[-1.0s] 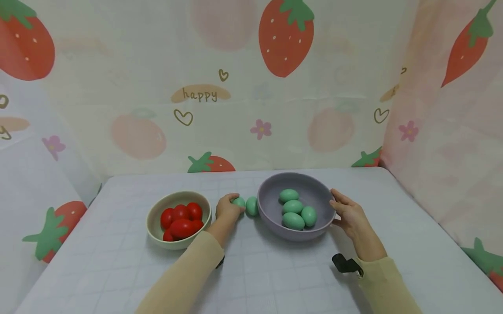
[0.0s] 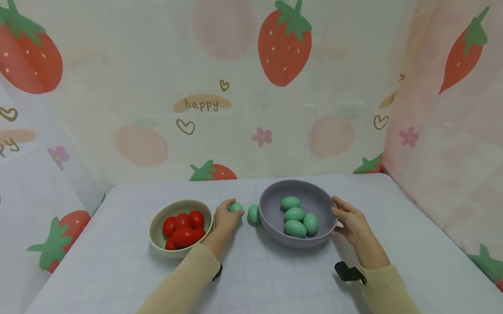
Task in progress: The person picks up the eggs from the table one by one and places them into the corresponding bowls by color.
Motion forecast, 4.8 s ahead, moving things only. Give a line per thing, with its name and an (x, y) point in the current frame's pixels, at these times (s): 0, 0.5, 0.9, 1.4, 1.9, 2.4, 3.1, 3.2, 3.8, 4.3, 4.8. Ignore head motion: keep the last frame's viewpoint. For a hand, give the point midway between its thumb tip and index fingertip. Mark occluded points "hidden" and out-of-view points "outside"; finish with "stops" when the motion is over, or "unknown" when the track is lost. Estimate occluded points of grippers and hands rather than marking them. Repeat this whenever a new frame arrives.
mint green egg: (236, 208) (243, 205) (248, 203) (260, 202) (285, 207) (302, 222) (309, 232) stops
left hand: (236, 201) (243, 198) (249, 197) (259, 196) (283, 203) (299, 218) (302, 228) (303, 228) (305, 224) (278, 204) (248, 201)

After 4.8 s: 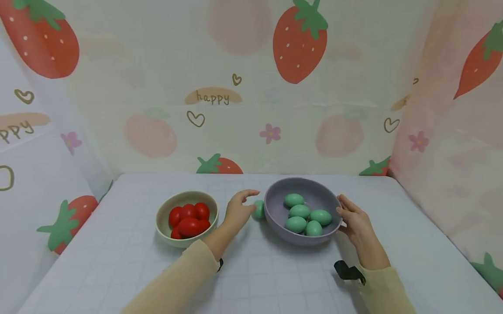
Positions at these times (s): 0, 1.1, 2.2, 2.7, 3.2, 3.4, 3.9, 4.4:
mint green egg: (259, 209) (259, 209) (255, 208) (254, 205) (254, 202) (257, 199) (274, 199) hidden
left hand: (254, 197) (258, 203) (256, 202) (254, 200) (255, 196) (258, 194) (272, 196) unknown

